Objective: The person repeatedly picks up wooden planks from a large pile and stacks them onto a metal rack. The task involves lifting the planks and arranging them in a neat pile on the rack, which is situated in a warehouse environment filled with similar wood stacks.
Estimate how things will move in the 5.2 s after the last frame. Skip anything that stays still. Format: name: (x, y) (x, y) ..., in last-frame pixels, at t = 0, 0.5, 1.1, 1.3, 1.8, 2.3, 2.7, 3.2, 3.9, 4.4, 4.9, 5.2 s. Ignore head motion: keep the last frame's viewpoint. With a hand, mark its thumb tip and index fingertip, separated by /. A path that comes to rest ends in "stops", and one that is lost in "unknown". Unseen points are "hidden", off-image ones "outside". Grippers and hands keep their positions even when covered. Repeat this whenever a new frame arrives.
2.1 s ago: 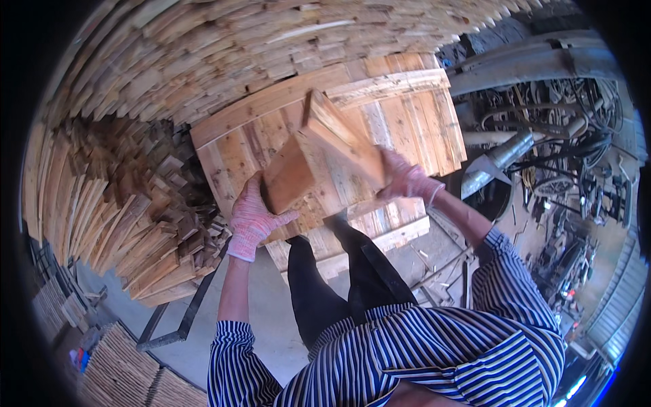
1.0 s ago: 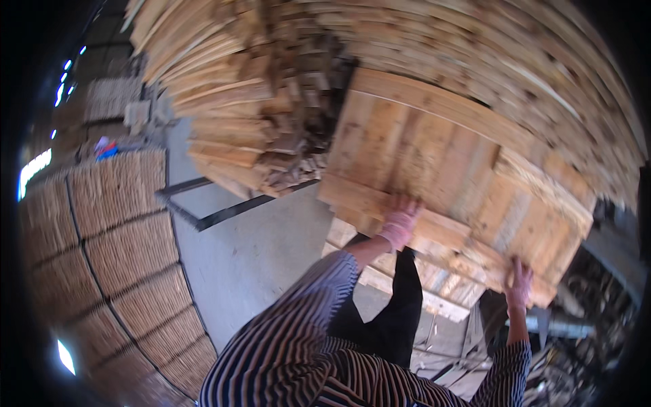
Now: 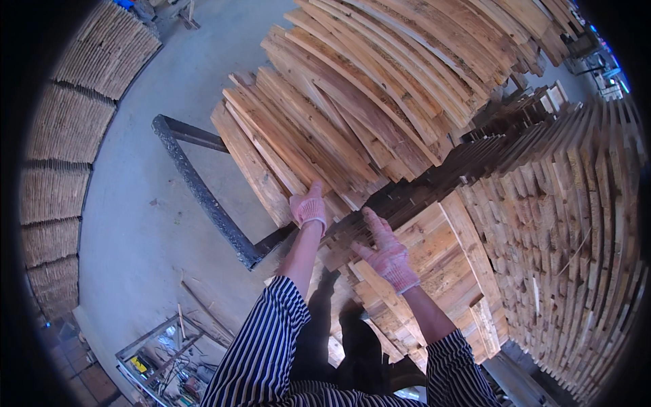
smooth tan plank: (285, 153) (305, 219) (395, 248) (445, 263) (462, 273) (411, 242) (416, 238) (397, 230) (416, 236) stops
knotty tan plank: (297, 148) (317, 205) (403, 233) (464, 246) (462, 295) (452, 299) (423, 254) (415, 246) (428, 253) stops
brown wooden plank: hidden hidden hidden hidden hidden hidden hidden hidden (273, 154) (310, 200) (415, 299) (439, 279)
golden wooden plank: hidden hidden hidden hidden hidden hidden hidden hidden (253, 154) (294, 203) (406, 294) (411, 260)
left hand: (319, 180)/(303, 199) (370, 287)/(348, 284) (400, 270)/(404, 249) (432, 303)/(433, 271) (460, 287)/(450, 268) (426, 240)/(417, 207) (433, 226)/(432, 203) (426, 223)/(414, 206) (300, 260)/(291, 255) (284, 232)/(323, 219) (409, 288)/(406, 282) (419, 241)/(412, 250)
right hand: (352, 249)/(368, 207) (316, 248)/(344, 207) (418, 325)/(444, 272) (446, 308)/(494, 269) (438, 316)/(463, 297) (435, 302)/(460, 308) (418, 248)/(439, 254) (412, 246)/(436, 251) (277, 192)/(283, 170) (364, 247)/(347, 241) (393, 320)/(422, 302) (422, 278)/(448, 283)

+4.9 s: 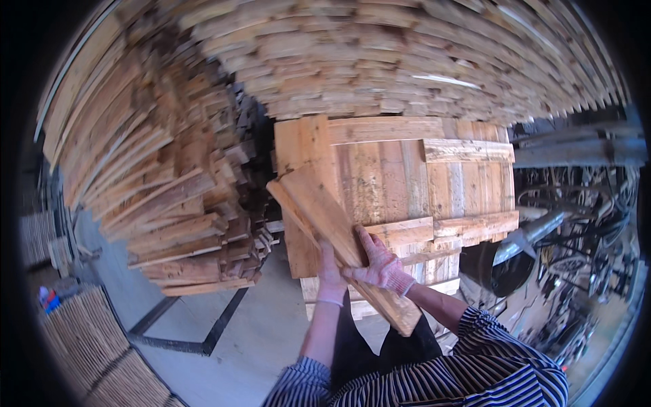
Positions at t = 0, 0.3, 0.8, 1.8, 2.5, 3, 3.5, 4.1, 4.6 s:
brown wooden plank: (341, 239) (357, 189) (345, 191) stops
golden wooden plank: (325, 247) (310, 214) (348, 190) hidden hidden (371, 188) stops
bundle of reddish planks: hidden hidden hidden (101, 138) (105, 129) (108, 198) (167, 260) (274, 158) (369, 204)
left hand: (322, 241)/(331, 230) (297, 195)/(314, 201) (352, 213)/(341, 202) (214, 210)/(210, 205) (98, 114)/(126, 129) (121, 206)/(131, 194) (175, 282)/(199, 246) (322, 212)/(308, 181) (326, 195)/(331, 189)
right hand: (345, 274)/(362, 226) (347, 206)/(375, 178) (350, 217)/(362, 187) (183, 172)/(155, 154) (146, 77)/(182, 57) (143, 211)/(177, 181) (254, 283)/(258, 262) (305, 227)/(313, 141) (356, 224)/(384, 186)

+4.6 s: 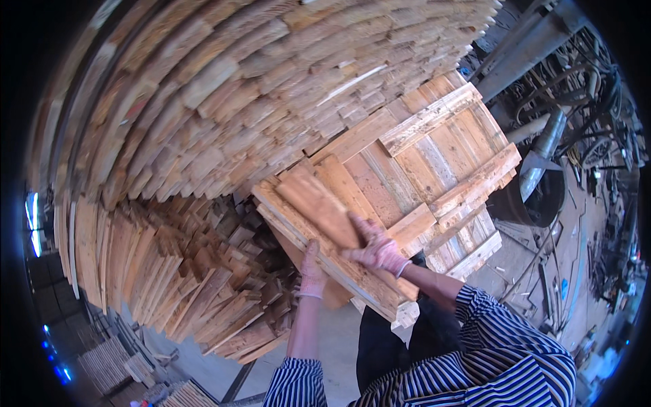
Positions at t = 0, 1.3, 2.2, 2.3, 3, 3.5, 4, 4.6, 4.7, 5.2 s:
bundle of reddish planks: (331, 244) (383, 203) (387, 186) (385, 182) (399, 179) (399, 179) (399, 179) (399, 179) (399, 179) hidden
bundle of pale speckled planks: hidden hidden hidden hidden (131, 328) (136, 353) (168, 358) (384, 183) (435, 184) (450, 168)
left hand: (311, 242)/(318, 231) (368, 197)/(381, 196) (378, 253)/(397, 246) (382, 253)/(404, 251) (320, 317)/(333, 310) (244, 318)/(265, 287) (232, 307)/(241, 272) (345, 225)/(342, 212) (363, 212)/(370, 206) (390, 186)/(396, 189)
right hand: (343, 255)/(353, 209) (393, 239)/(394, 200) (410, 173)/(418, 155) (411, 171)/(420, 152) (186, 244)/(161, 258) (202, 271)/(188, 257) (322, 321)/(292, 259) (362, 252)/(374, 185) (404, 221)/(417, 179) (413, 189)/(420, 157)

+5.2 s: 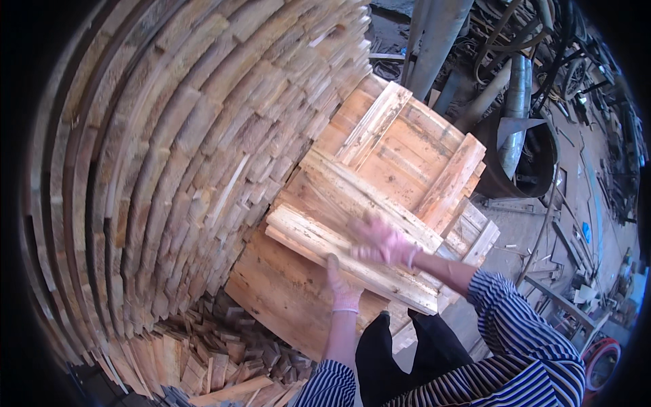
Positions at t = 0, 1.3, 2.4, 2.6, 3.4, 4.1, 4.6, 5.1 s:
bundle of pale speckled planks: (351, 259) (385, 186) hidden hidden (378, 186) stops
bundle of orange planks: hidden hidden (187, 376) (194, 381) (216, 383) (182, 343) (246, 274) (423, 134)
narrow orange plank: (232, 392) (232, 392) (226, 389) (216, 389) (241, 399) (190, 375) (236, 313) (367, 240)
left hand: (330, 255)/(347, 245) (403, 238)/(368, 206) (226, 378)/(238, 381) (213, 383)/(226, 373) (247, 392)/(253, 380) (261, 357)/(248, 350) (294, 303)/(291, 284) (344, 228)/(349, 224)
right hand: (356, 249)/(357, 208) (414, 164)/(410, 140) (210, 362)/(186, 353) (210, 361)/(189, 351) (266, 395)/(253, 363) (258, 374)/(204, 327) (306, 334)/(288, 267) (416, 154)/(419, 124)

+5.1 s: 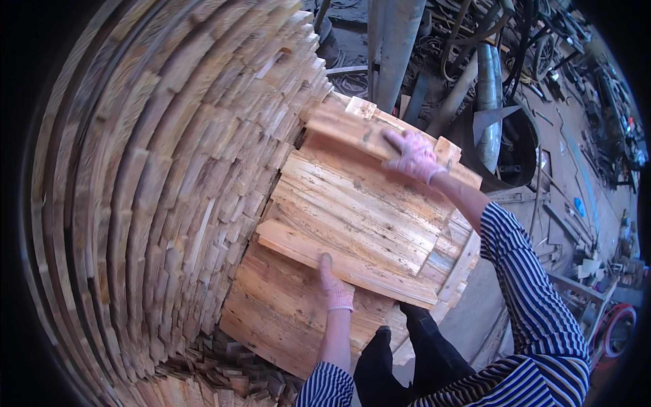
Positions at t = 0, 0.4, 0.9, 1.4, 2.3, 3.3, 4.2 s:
bundle of orange planks: (387, 148) (390, 150) (407, 140) (373, 142) stops
narrow orange plank: (344, 267) (365, 243) (368, 218) (376, 205) (415, 264) (227, 346) (227, 346)
left hand: (320, 257)/(327, 251) (335, 238)/(347, 228) (337, 213)/(338, 211) (350, 191)/(355, 196) (353, 296)/(332, 293) (320, 387)/(322, 381) (244, 404)/(239, 380)
right hand: (382, 169)/(382, 137) (365, 233)/(360, 191) (407, 139)/(404, 117) (368, 220)/(370, 179) (403, 267)/(432, 238) (232, 386)/(207, 377) (230, 394)/(221, 401)

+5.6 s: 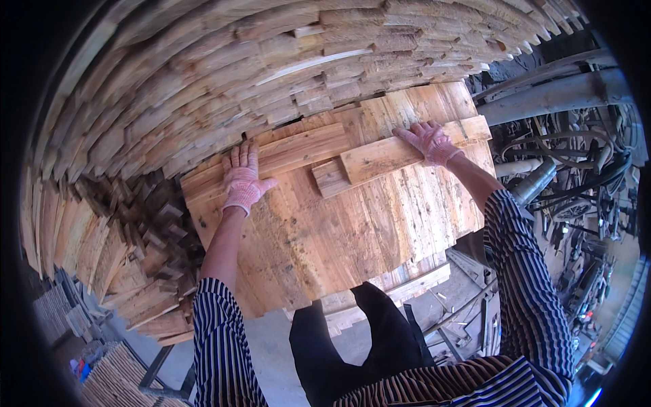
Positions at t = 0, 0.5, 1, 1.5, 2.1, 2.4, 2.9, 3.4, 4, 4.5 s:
narrow orange plank: (270, 163) (271, 153) (258, 156) stops
light grained plank: (417, 148) (419, 130) (402, 132) stops
tan wooden plank: (376, 168) (376, 153) (326, 268) (303, 273) (310, 270) stops
pale streaked plank: hidden hidden hidden (142, 309) (139, 316) (183, 340) (267, 278) (444, 217) (448, 216) (387, 239)
honey-colored plank: hidden hidden hidden hidden (144, 325) (186, 348) (234, 289) (288, 281) (303, 276) (277, 292)
left hand: (271, 184)/(247, 145) (260, 179)/(242, 140) (272, 272)/(235, 268) (282, 346)/(259, 344) (228, 350)/(239, 327) (177, 343)/(184, 316) (226, 298)/(230, 281) (297, 299)/(276, 264) (311, 299)/(287, 264) (406, 208)/(395, 205)
right hand: (419, 160)/(391, 129) (415, 132)/(393, 113) (356, 281)/(321, 247) (279, 307)/(248, 282) (167, 317)/(169, 293) (218, 356)/(239, 346) (295, 320)/(304, 256) (447, 223)/(438, 198) (440, 218)/(436, 200) (392, 245)/(400, 217)

